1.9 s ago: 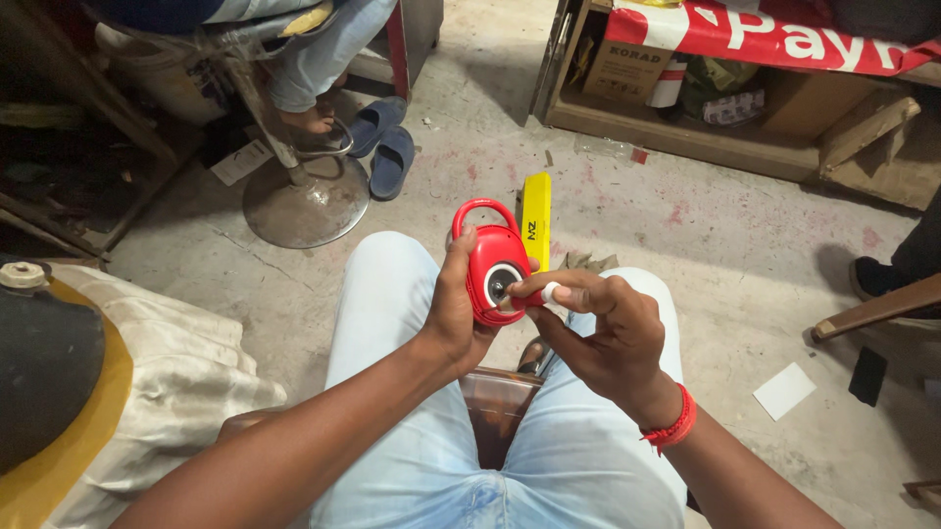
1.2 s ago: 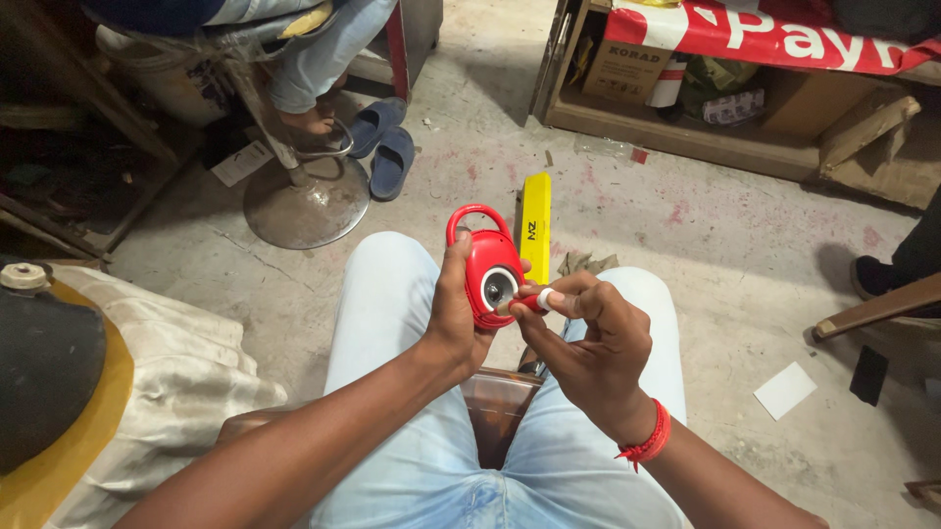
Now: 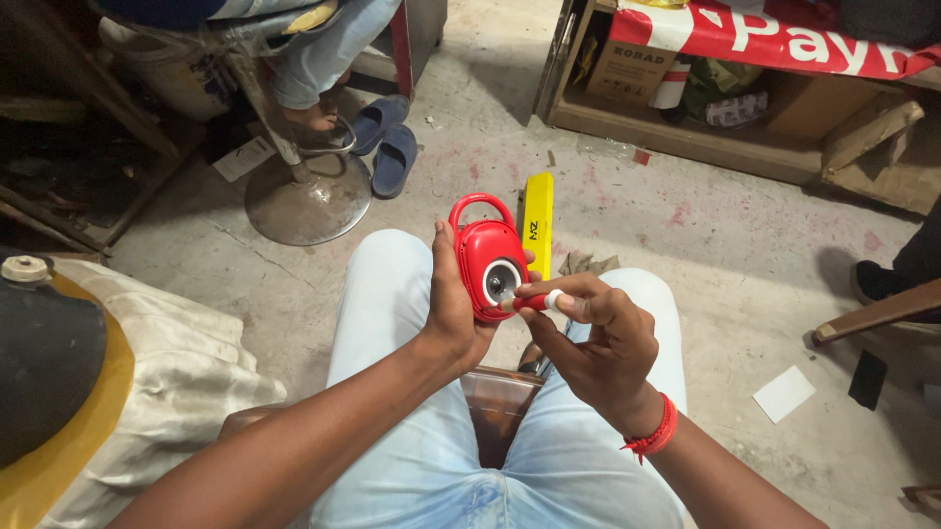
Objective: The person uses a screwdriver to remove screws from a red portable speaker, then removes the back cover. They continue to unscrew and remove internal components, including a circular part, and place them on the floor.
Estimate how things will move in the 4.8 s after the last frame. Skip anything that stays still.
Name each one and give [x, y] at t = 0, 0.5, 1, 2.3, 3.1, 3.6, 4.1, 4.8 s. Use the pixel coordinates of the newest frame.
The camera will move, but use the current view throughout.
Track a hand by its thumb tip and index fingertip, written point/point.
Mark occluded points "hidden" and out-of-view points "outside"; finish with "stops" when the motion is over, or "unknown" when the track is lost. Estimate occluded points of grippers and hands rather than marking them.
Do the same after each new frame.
red portable speaker: [490, 263] [487, 259] [510, 289] [503, 289] [505, 285] [518, 300] [532, 320] [536, 324]
red screwdriver with white cap: [529, 301] [537, 289] [563, 265] [538, 268] [554, 270] [565, 265] [559, 278] [569, 288]
left hand: [430, 223]/[513, 242] [430, 221]/[514, 243] [473, 234]/[541, 256] [471, 231]/[536, 260] [475, 229]/[535, 264] [486, 238]/[552, 272] [508, 253]/[569, 291] [514, 255]/[575, 294]
right hand: [526, 316]/[557, 295] [528, 297]/[573, 290] [570, 276]/[616, 263] [552, 277]/[588, 271] [558, 272]/[574, 264] [562, 266]/[590, 243] [559, 295]/[595, 266] [564, 304]/[598, 277]

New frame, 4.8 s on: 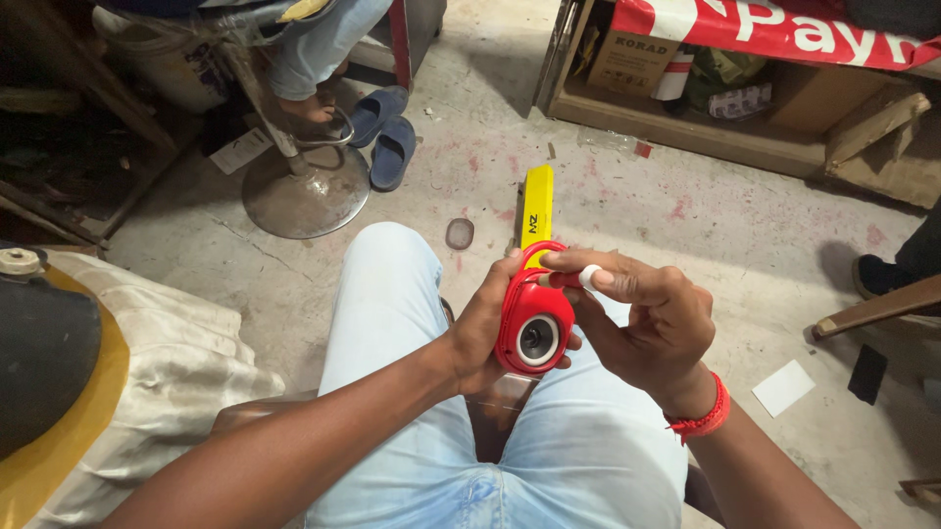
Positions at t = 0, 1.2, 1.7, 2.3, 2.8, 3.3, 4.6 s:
red screwdriver with white cap: [566, 278] [574, 273] [578, 262] [568, 272] [564, 278] [557, 287] [561, 270]
right hand: [562, 294]/[596, 266] [575, 282]/[600, 262] [573, 273]/[621, 257] [565, 283]/[611, 264] [561, 291]/[608, 275] [555, 292]/[581, 278] [558, 279]/[597, 266]

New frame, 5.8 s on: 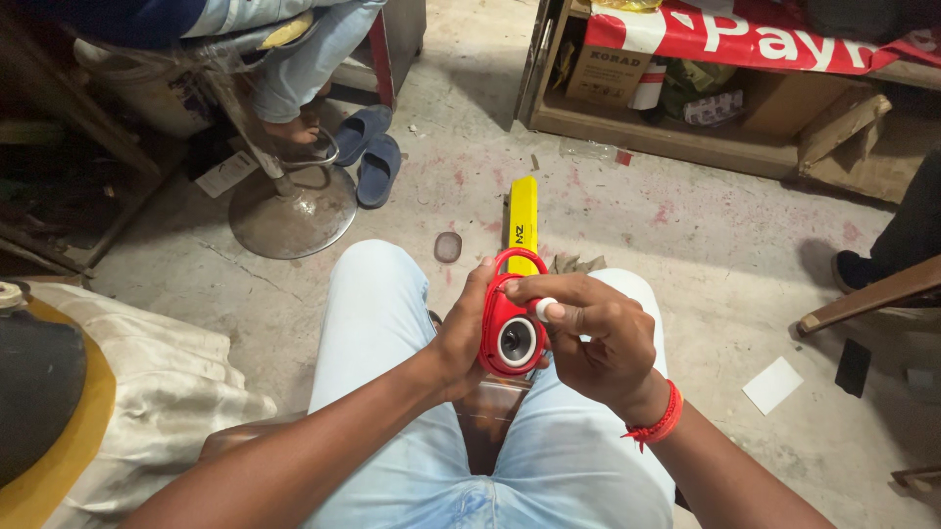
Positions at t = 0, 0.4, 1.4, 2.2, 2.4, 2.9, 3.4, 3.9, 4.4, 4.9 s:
red portable speaker: [513, 320] [512, 323] [510, 319] [507, 301] [502, 300] [494, 301] [490, 298] [493, 302] stops
red screwdriver with white cap: [531, 303] [543, 282] [524, 302] [562, 264] [563, 272] [618, 246] [605, 264] [593, 272] [563, 293] [569, 294]
left hand: [483, 254]/[546, 289] [480, 258]/[549, 296] [479, 255]/[540, 280] [468, 237]/[550, 276] [462, 237]/[546, 261] [442, 232]/[537, 270] [436, 230]/[534, 274] [436, 230]/[536, 272] [446, 235]/[538, 272] [450, 240]/[537, 274]
right hand: [545, 302]/[550, 299] [534, 296]/[575, 280] [522, 312]/[540, 295] [565, 273]/[617, 259] [565, 279]/[622, 262] [628, 244]/[687, 244] [609, 266]/[667, 259] [592, 280]/[645, 273] [563, 296]/[592, 289] [579, 290]/[602, 287]

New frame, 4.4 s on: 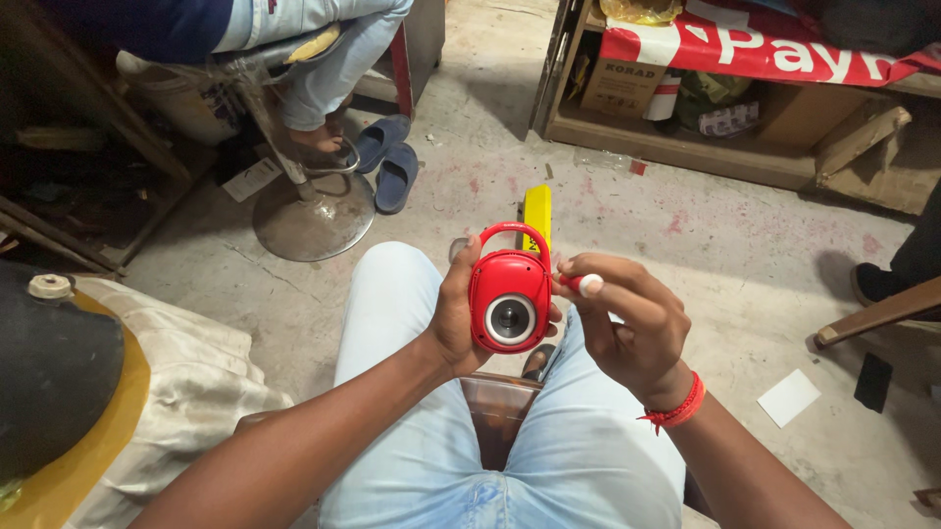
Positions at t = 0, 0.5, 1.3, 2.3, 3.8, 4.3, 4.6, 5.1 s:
red portable speaker: [510, 295] [511, 297] [508, 295] [502, 289] [488, 280] [481, 273] stops
red screwdriver with white cap: [570, 281] [576, 282] [579, 282] [581, 275] [548, 319] [540, 309] [540, 304] [544, 293]
left hand: [463, 232]/[549, 267] [467, 236]/[548, 269] [466, 235]/[542, 265] [450, 235]/[536, 258] [430, 226]/[526, 257] [425, 221]/[517, 250] [424, 220]/[513, 250] [424, 224]/[502, 240]
right hand: [571, 285]/[596, 276] [585, 280]/[606, 274] [586, 277]/[604, 276] [589, 277]/[622, 272] [560, 314]/[569, 309] [544, 318]/[556, 307] [544, 307]/[560, 305] [539, 297]/[566, 293]

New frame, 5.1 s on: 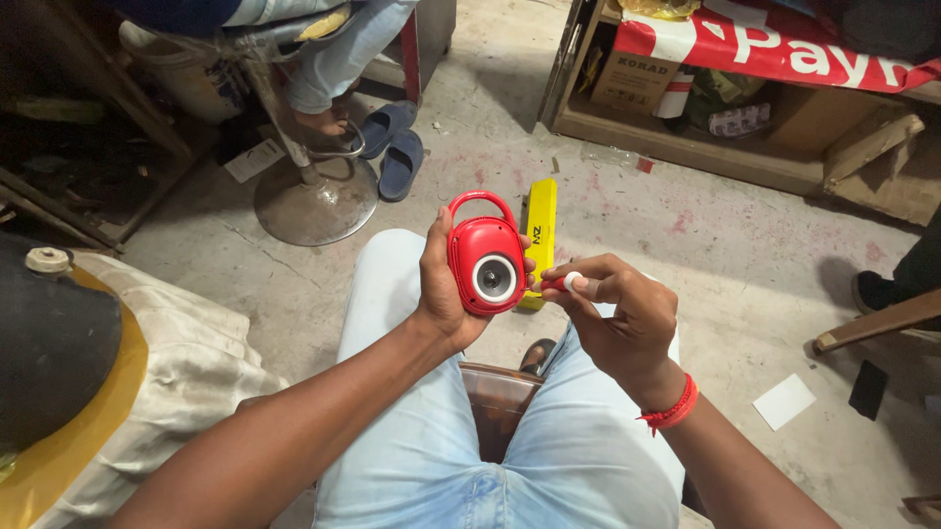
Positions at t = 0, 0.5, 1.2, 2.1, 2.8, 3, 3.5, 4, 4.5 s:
red portable speaker: [487, 260] [486, 259] [516, 283] [525, 292] [528, 305] stops
red screwdriver with white cap: [554, 284] [556, 277] [590, 256] [564, 277] [567, 289] [574, 289] [567, 285] stops
left hand: [434, 207]/[512, 228] [432, 208]/[506, 225] [471, 219]/[550, 253] [483, 229]/[557, 265] [489, 233]/[566, 279] stops
right hand: [549, 288]/[577, 284] [549, 286]/[585, 282] [607, 264]/[658, 260] [575, 288]/[614, 285] [569, 292]/[603, 288] [565, 296]/[612, 290] [568, 302]/[617, 290] [564, 302]/[616, 290] [560, 301]/[605, 289]

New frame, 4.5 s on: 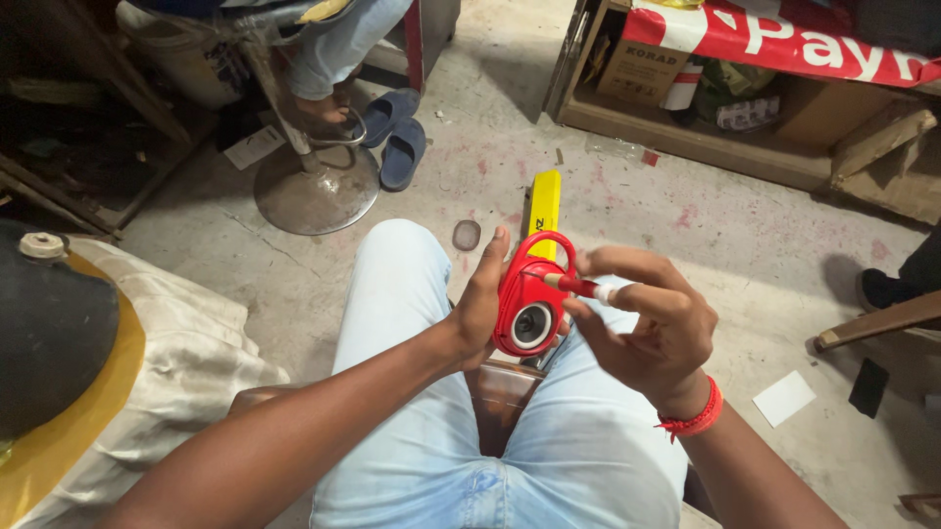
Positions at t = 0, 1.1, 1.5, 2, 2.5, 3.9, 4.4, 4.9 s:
red screwdriver with white cap: [573, 285] [570, 280] [569, 271] stops
right hand: [567, 298]/[615, 287] [567, 287]/[612, 277] [571, 282]/[611, 269] [575, 285]/[606, 273] stops

